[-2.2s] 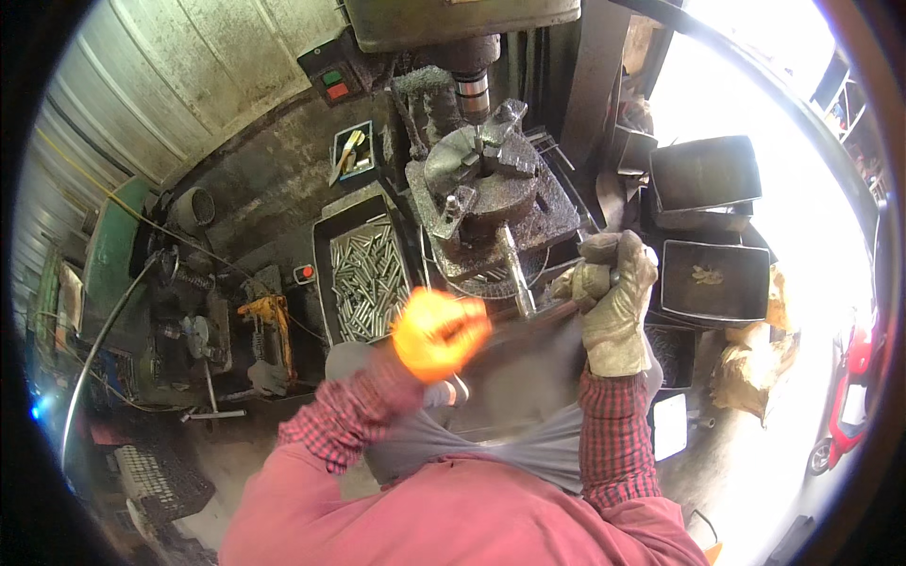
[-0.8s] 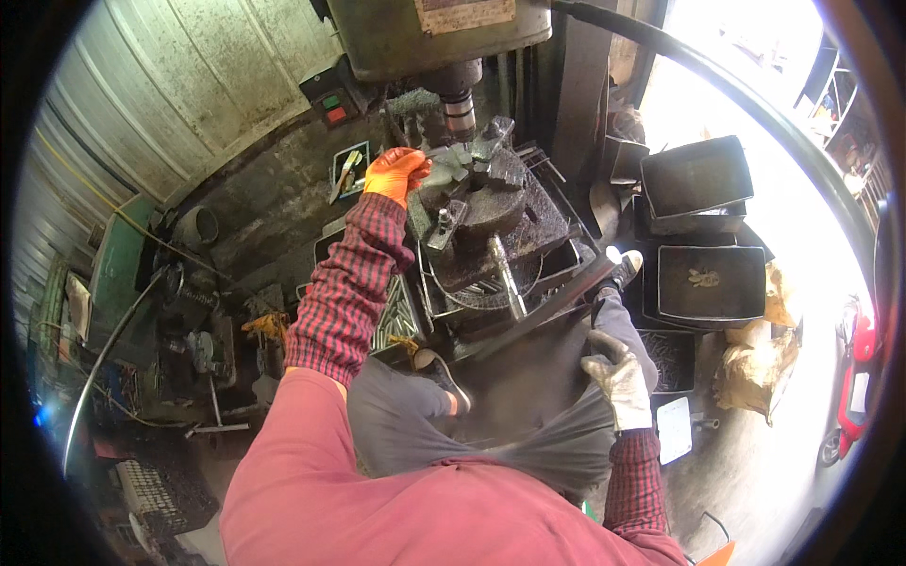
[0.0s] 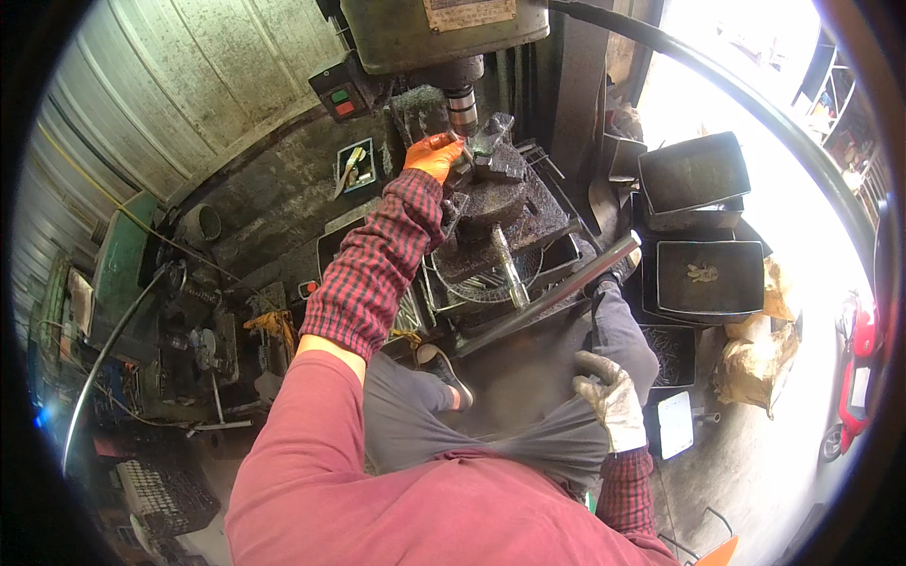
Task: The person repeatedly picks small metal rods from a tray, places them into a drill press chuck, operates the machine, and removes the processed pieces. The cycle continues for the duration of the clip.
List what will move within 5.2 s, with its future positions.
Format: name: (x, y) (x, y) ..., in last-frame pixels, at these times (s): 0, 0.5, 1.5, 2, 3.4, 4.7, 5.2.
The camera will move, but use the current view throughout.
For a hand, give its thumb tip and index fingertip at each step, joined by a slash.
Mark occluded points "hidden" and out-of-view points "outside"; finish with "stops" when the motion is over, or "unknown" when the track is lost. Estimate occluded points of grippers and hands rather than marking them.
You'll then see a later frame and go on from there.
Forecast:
long drill press feed lever: (764, 113) (764, 113) (764, 113) (764, 113) (764, 113) hidden (733, 152)
left hand: (461, 142)/(458, 138) (473, 162)/(471, 157) (476, 164)/(472, 158) (466, 157)/(454, 137) (338, 188)/(330, 185) (339, 191)/(311, 180) (335, 282)/(333, 287)
right hand: (574, 388)/(583, 359) (556, 302)/(548, 263) (428, 432)/(392, 384) (537, 268)/(553, 261) (581, 263)/(613, 269) unknown

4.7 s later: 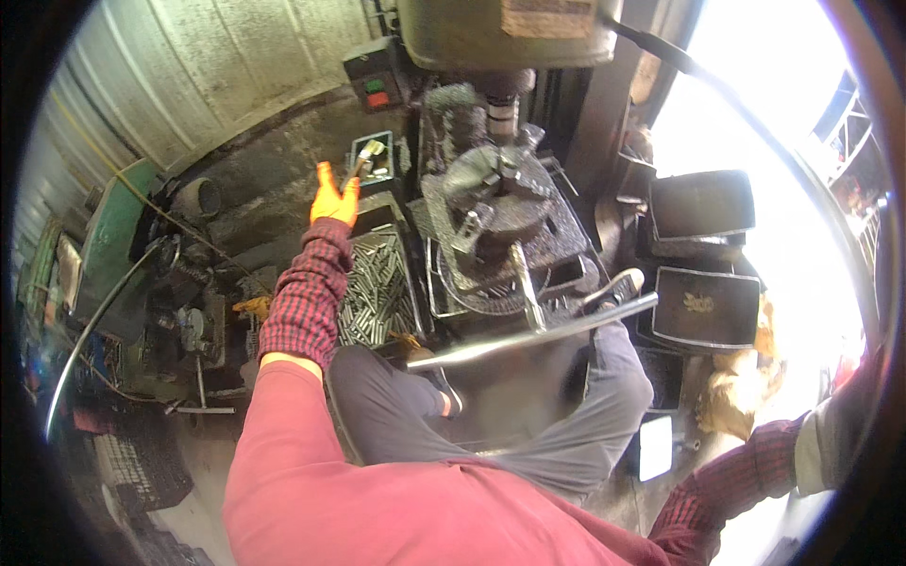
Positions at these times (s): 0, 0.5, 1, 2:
long drill press feed lever: hidden (771, 222) (754, 207) (742, 210)
left hand: (349, 182)/(322, 167) (334, 275)/(331, 281) (352, 289)/(350, 290) (354, 293)/(352, 292)

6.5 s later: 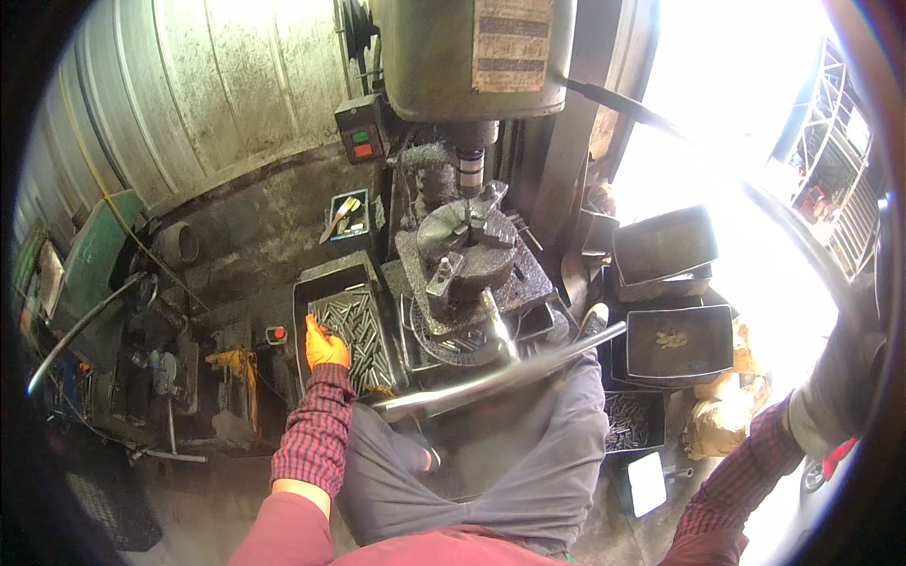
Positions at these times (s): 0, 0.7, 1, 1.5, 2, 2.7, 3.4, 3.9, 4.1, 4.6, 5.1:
steel T-handle chuck key: (512, 371) (512, 371) (512, 371) (519, 370) (508, 373) (472, 336) (512, 367) (516, 364) (517, 359) (514, 358) (513, 370)
long drill press feed lever: (743, 184) (757, 191) (753, 186) (711, 151) stops
small metal rod: hidden hidden hidden hidden hidden hidden (437, 220) (465, 216) stops
left hand: (328, 339)/(308, 316) (323, 329)/(304, 308) (366, 355)/(349, 322) (443, 407)/(443, 385) (451, 417)/(436, 390) (371, 351)/(370, 349) (427, 220)/(431, 211) (462, 220)/(459, 215) (468, 224)/(463, 222) stops
right hand: (864, 272)/(877, 286) (855, 271)/(869, 273) (819, 290)/(826, 275) (640, 287)/(629, 293) (642, 258)/(607, 264) (522, 324)/(509, 306) (452, 429)/(443, 358) (459, 417)/(461, 358) (487, 414)/(494, 350) (429, 444)/(418, 377) (461, 360)/(419, 363)

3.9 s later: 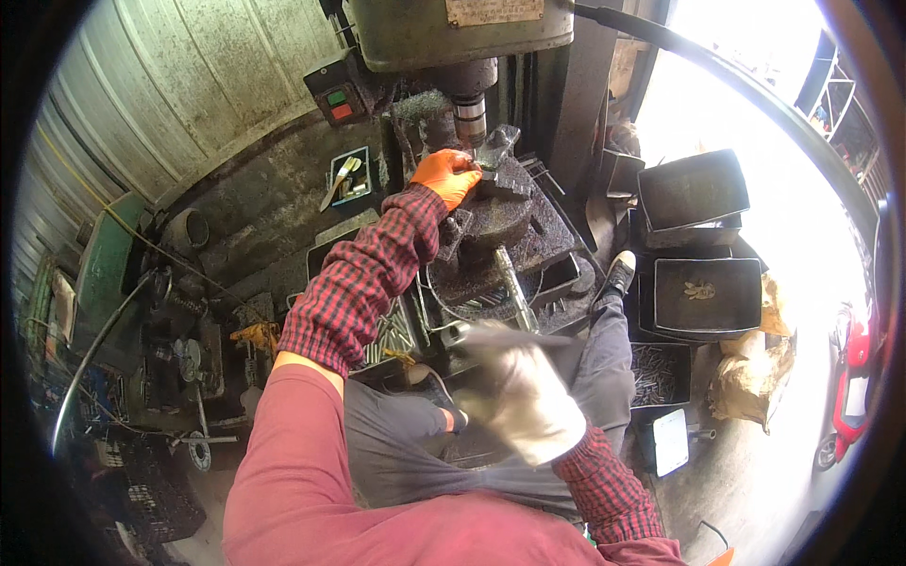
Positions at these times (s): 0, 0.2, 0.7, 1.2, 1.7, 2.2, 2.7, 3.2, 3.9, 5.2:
small wooden-handled brush: (338, 183) (338, 183) (338, 183) (338, 183) (338, 183) (338, 183) (338, 182) (334, 188) (427, 173) (336, 181)
left hand: (472, 171)/(468, 165) (478, 174)/(473, 172) (480, 174)/(475, 172) (480, 171)/(473, 169) (420, 336)/(427, 329) (432, 373)/(427, 381) (331, 202)/(321, 186) (318, 187)/(318, 187) (372, 182)/(378, 173) (294, 265)/(276, 267)
right hand: (471, 396)/(470, 334) (500, 393)/(506, 325) (437, 430)/(425, 356) (475, 328)/(431, 333) (595, 272)/(626, 286) (587, 286)/(614, 294) (591, 285)/(621, 297) (593, 284)/(620, 294) (589, 291)/(623, 273) unknown

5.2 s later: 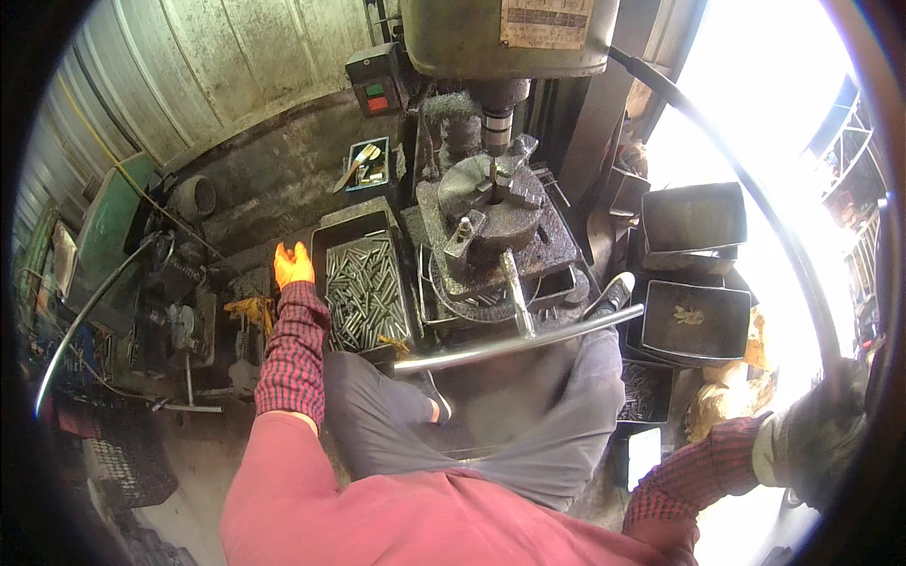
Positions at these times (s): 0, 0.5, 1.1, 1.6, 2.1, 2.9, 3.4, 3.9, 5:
long drill press feed lever: hidden (743, 207) (730, 213) (718, 221) (715, 219) (713, 223) (725, 216) (736, 213) (762, 218)
left hand: (300, 243)/(281, 244) (335, 285)/(325, 281) (349, 292)/(341, 289) stops

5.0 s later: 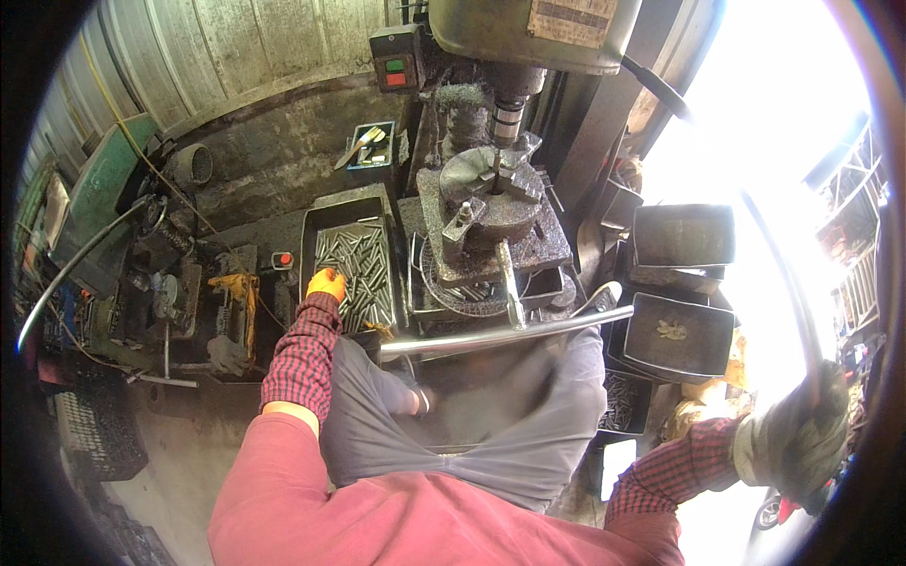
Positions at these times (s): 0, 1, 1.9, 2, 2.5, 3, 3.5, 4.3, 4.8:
long drill press feed lever: (757, 219) (796, 214) (770, 168) stops
small metal rod: (497, 164) (497, 164) (497, 164) (497, 164) (496, 160) (495, 158) (466, 141) (491, 160) (493, 161)
left hand: (340, 276)/(333, 271) (349, 251)/(344, 240) (460, 354)/(460, 343) (465, 349)/(461, 322) (501, 170)/(488, 164) (499, 167)/(488, 166) (450, 143)/(452, 139) (484, 150)/(483, 144) (494, 168)/(490, 163)
right hand: (831, 370)/(843, 393) (859, 349)/(869, 364) (669, 269)/(631, 266) (669, 264)/(628, 263) (665, 275)/(621, 254) (536, 334)/(552, 303) (556, 381)/(567, 351) (531, 415)/(543, 384) (530, 355)/(557, 316)

